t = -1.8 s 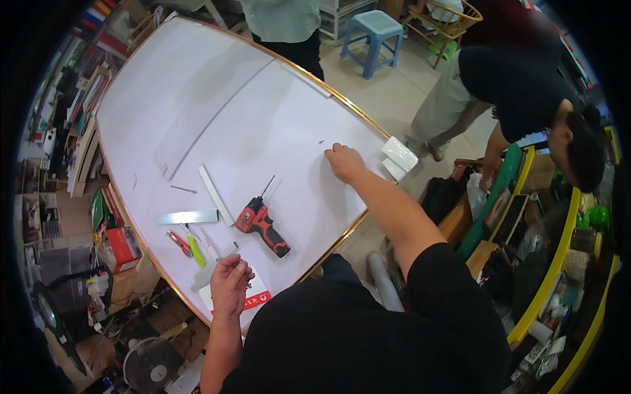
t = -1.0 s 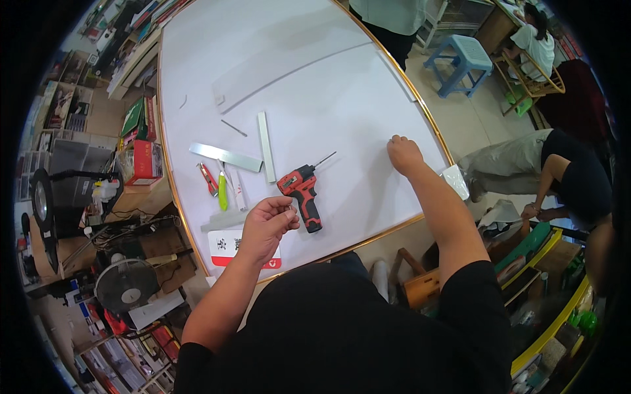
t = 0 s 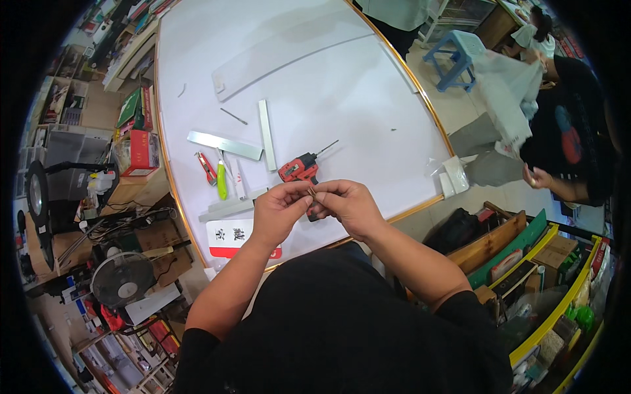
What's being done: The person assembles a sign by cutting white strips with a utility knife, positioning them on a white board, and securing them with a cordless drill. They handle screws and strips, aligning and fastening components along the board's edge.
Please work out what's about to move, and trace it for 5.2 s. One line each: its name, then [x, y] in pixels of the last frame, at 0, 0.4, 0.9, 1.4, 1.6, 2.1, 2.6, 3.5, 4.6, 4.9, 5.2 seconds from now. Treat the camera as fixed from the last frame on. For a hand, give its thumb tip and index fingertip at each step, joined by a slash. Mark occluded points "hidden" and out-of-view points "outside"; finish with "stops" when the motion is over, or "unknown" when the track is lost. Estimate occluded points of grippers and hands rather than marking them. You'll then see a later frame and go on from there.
short white strip with red marks: [238, 179] [238, 179] [238, 179] [238, 179] [238, 179] [237, 167] [193, 252] [209, 235] [209, 221] [206, 230] [213, 236]
small bunch of screws: [311, 192] [314, 194] [350, 166] [313, 177] [294, 203] hidden hidden hidden hidden hidden hidden
left hand: [307, 198]/[308, 185] [304, 193]/[310, 185] [256, 212]/[256, 207] [236, 203]/[240, 200] [238, 186]/[242, 182] [256, 184]/[242, 176] [208, 268]/[205, 264] [224, 248]/[218, 244] [221, 237]/[216, 230] [217, 238]/[215, 236] [219, 246]/[215, 246]
right hand: [320, 194]/[313, 191] [321, 195]/[313, 192] [350, 170]/[350, 166] [317, 184]/[315, 176] [295, 207]/[294, 204] [300, 228]/[303, 226] [295, 226]/[293, 221] [282, 205]/[284, 202] [292, 221]/[294, 218] [300, 226]/[301, 224] [307, 242]/[307, 238]

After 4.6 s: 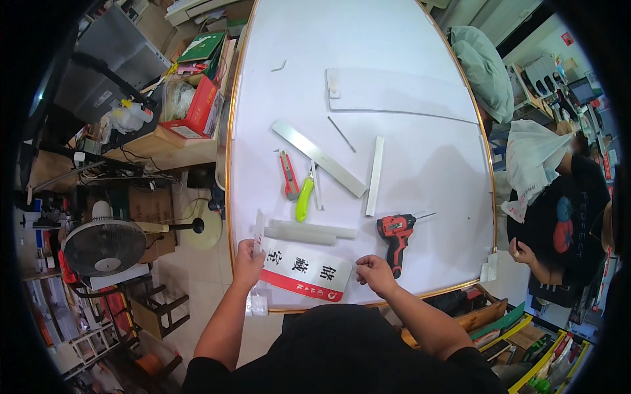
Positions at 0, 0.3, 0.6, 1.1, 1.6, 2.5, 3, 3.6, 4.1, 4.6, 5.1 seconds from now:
short white strip with red marks: [258, 232] [254, 243] [253, 250] [237, 239] [279, 271] [315, 300] [276, 303] [269, 272] [311, 262] [361, 250] [440, 251]
white and red sign with Chinese characters: [305, 271] [305, 271] [305, 271] [306, 250] stops
left hand: [262, 254]/[256, 243] [259, 255]/[253, 250] [253, 262]/[244, 259] [247, 251]/[245, 248] [276, 282]/[262, 272] [309, 307]/[307, 306] [274, 299]/[279, 300] [263, 279]/[264, 278] [306, 263]/[300, 256] [348, 252]/[344, 246] [433, 241]/[427, 241]
right hand: [357, 268]/[357, 264] [363, 275]/[362, 271] [364, 291]/[359, 285] [359, 252]/[355, 240] [380, 290]/[376, 281] [385, 286]/[382, 283] [365, 287]/[364, 284] [351, 307]/[351, 302] [401, 304]/[399, 300] [450, 320]/[450, 318] [482, 318]/[482, 315]

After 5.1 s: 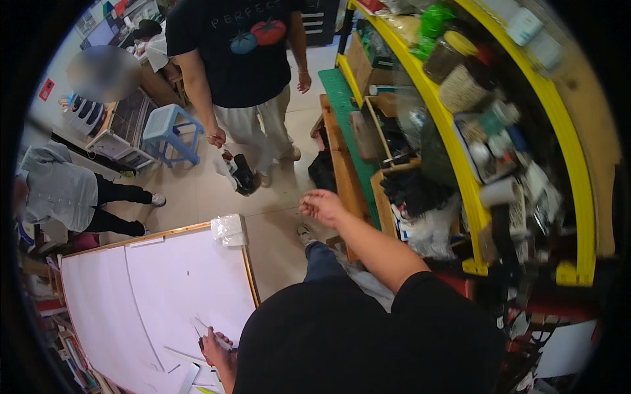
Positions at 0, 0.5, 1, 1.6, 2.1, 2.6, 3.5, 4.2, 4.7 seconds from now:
short white strip with red marks: [209, 334] [201, 281] [211, 293] [235, 324] [224, 318] [198, 268] [181, 213] [152, 185] [140, 235]
left hand: [208, 329]/[211, 331] [199, 276]/[204, 275] [208, 288]/[212, 288] [229, 320]/[235, 322] [212, 313]/[216, 314] [196, 267]/[201, 268] [176, 211]/[179, 211] [150, 180]/[154, 183] [131, 236]/[136, 235]
right hand: [306, 196]/[304, 195] [291, 138]/[285, 136] [277, 136]/[274, 136] [272, 128]/[271, 125] [263, 117]/[263, 114] [232, 99]/[232, 97] [190, 112]/[189, 114] [176, 109]/[175, 111] [158, 112]/[159, 112]

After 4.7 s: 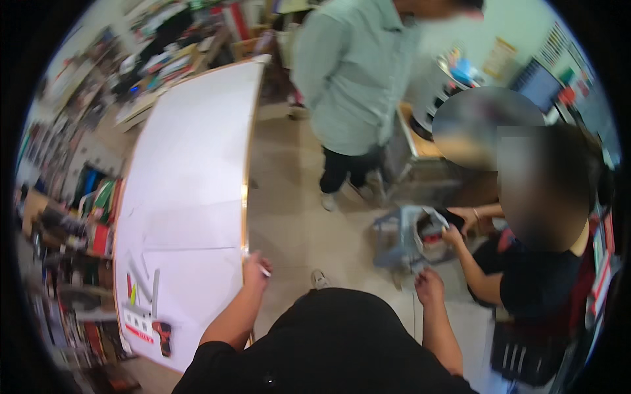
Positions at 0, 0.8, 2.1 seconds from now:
short white strip with red marks: [258, 266] [261, 247] [281, 247]
left hand: [257, 251]/[259, 256] [269, 240]/[269, 248] [290, 242]/[289, 250]
right hand: [423, 271]/[425, 266] [416, 256]/[418, 253] [414, 254]/[415, 252]

